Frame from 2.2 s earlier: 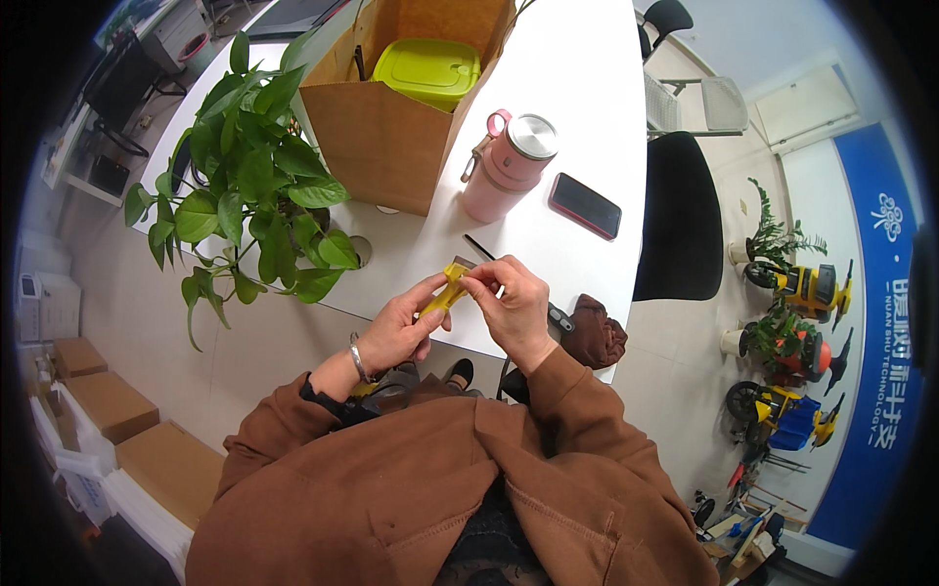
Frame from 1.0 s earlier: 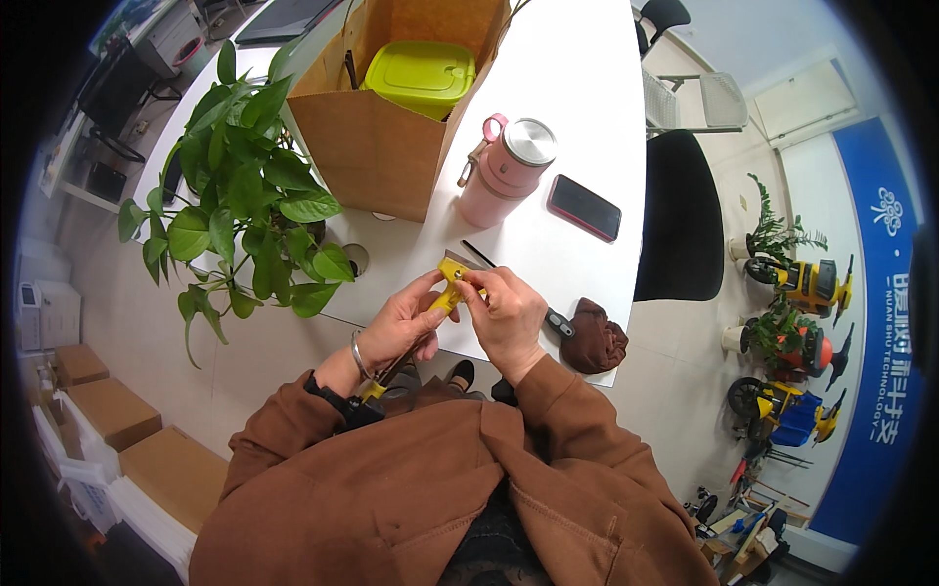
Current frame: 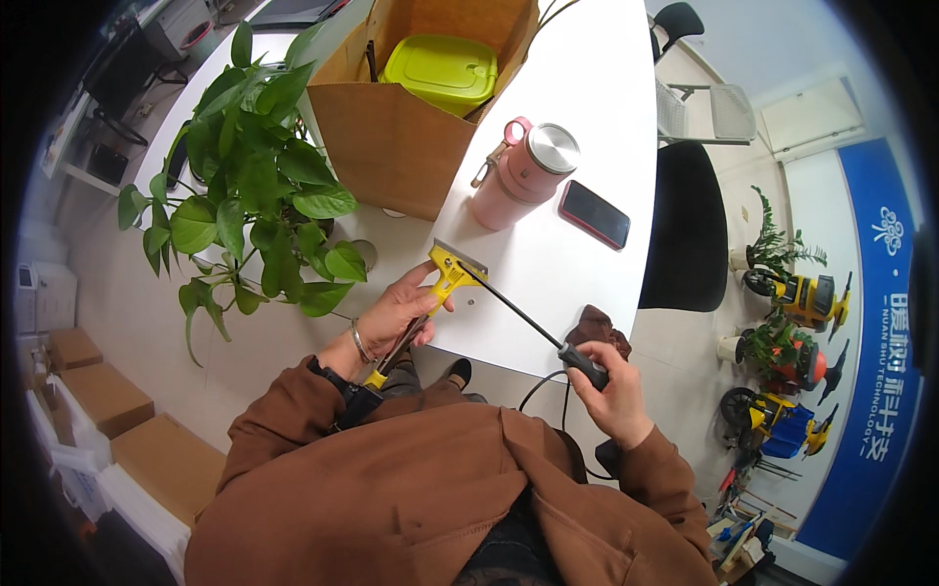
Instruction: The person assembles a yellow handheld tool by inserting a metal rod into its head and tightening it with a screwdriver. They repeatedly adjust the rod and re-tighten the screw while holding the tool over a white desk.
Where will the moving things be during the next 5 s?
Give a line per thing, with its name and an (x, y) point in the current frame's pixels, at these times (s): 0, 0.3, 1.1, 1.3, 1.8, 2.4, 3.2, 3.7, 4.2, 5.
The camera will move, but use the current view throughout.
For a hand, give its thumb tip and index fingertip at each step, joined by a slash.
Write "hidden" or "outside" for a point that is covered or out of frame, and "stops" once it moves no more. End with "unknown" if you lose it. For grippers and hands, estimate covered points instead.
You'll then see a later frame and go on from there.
right hand: (571, 373)/(580, 353) (570, 377)/(579, 360) (566, 379)/(575, 363) (564, 376)/(574, 360) (565, 374)/(573, 359) (559, 379)/(569, 365) stops

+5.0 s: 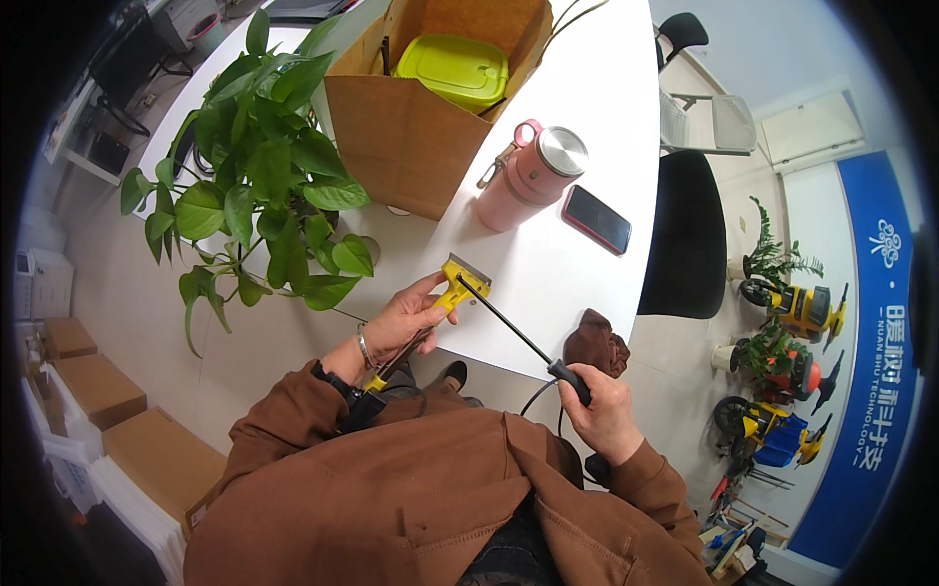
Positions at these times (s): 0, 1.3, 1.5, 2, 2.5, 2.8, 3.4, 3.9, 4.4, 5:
right hand: (563, 384)/(567, 372) (562, 383)/(566, 371) (563, 383)/(567, 371) (562, 384)/(568, 372) (559, 385)/(566, 377) (555, 389)/(559, 379) (558, 381)/(551, 381) (563, 377)/(545, 389) (557, 393)/(551, 380) (581, 386)/(572, 354)

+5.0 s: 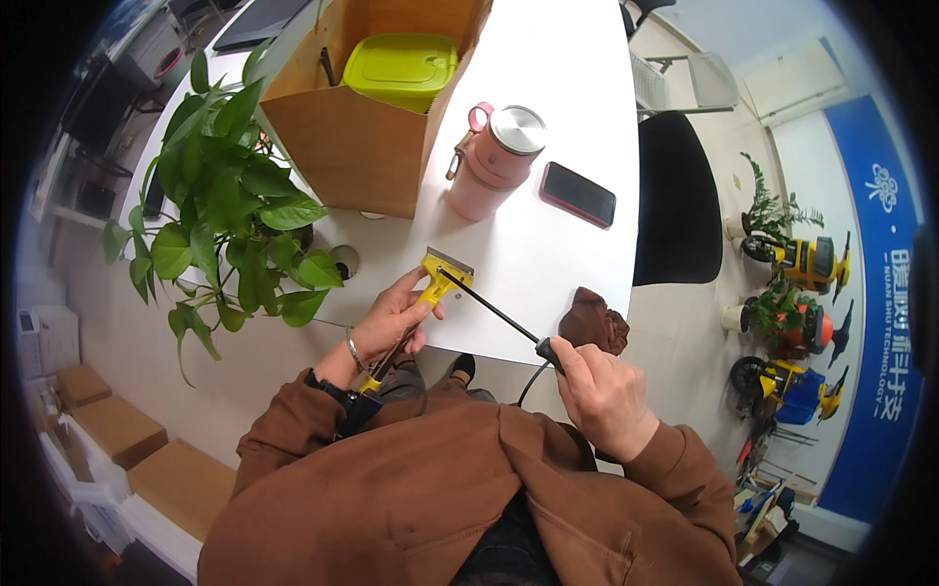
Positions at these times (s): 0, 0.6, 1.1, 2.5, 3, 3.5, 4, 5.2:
yellow long-handled scraper: (430, 296) (425, 295) (420, 288) (416, 288) (415, 286) (415, 282) (414, 275) (414, 270)
long black screwdriver: (522, 330) (519, 320) (526, 317) (504, 341) (503, 340) (502, 338) (509, 340) (510, 336)
left hand: (427, 303)/(432, 266) (425, 303)/(426, 265) (421, 297)/(421, 256) (415, 270)/(423, 268) (413, 269)/(421, 270) (415, 272)/(419, 266) (417, 275)/(411, 262) (417, 274)/(410, 260)
right hand: (573, 371)/(558, 339) (581, 358)/(556, 330) (563, 352)/(553, 340) (535, 378)/(532, 374) (535, 372)/(526, 377) (534, 369)/(530, 381) (547, 369)/(527, 379) (542, 356)/(538, 374)

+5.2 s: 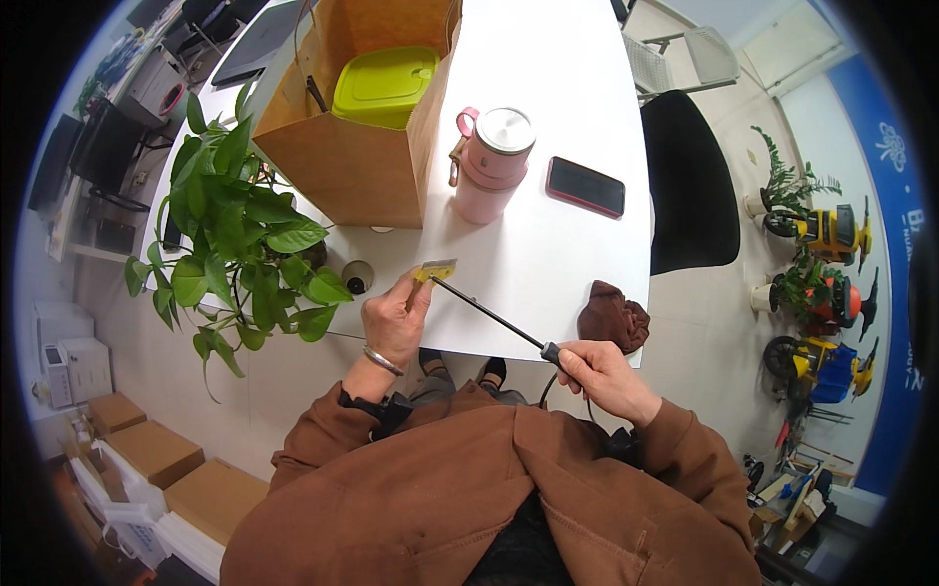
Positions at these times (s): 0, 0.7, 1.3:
right hand: (557, 354)/(555, 372) (557, 373)/(537, 372) (556, 361)/(551, 368)

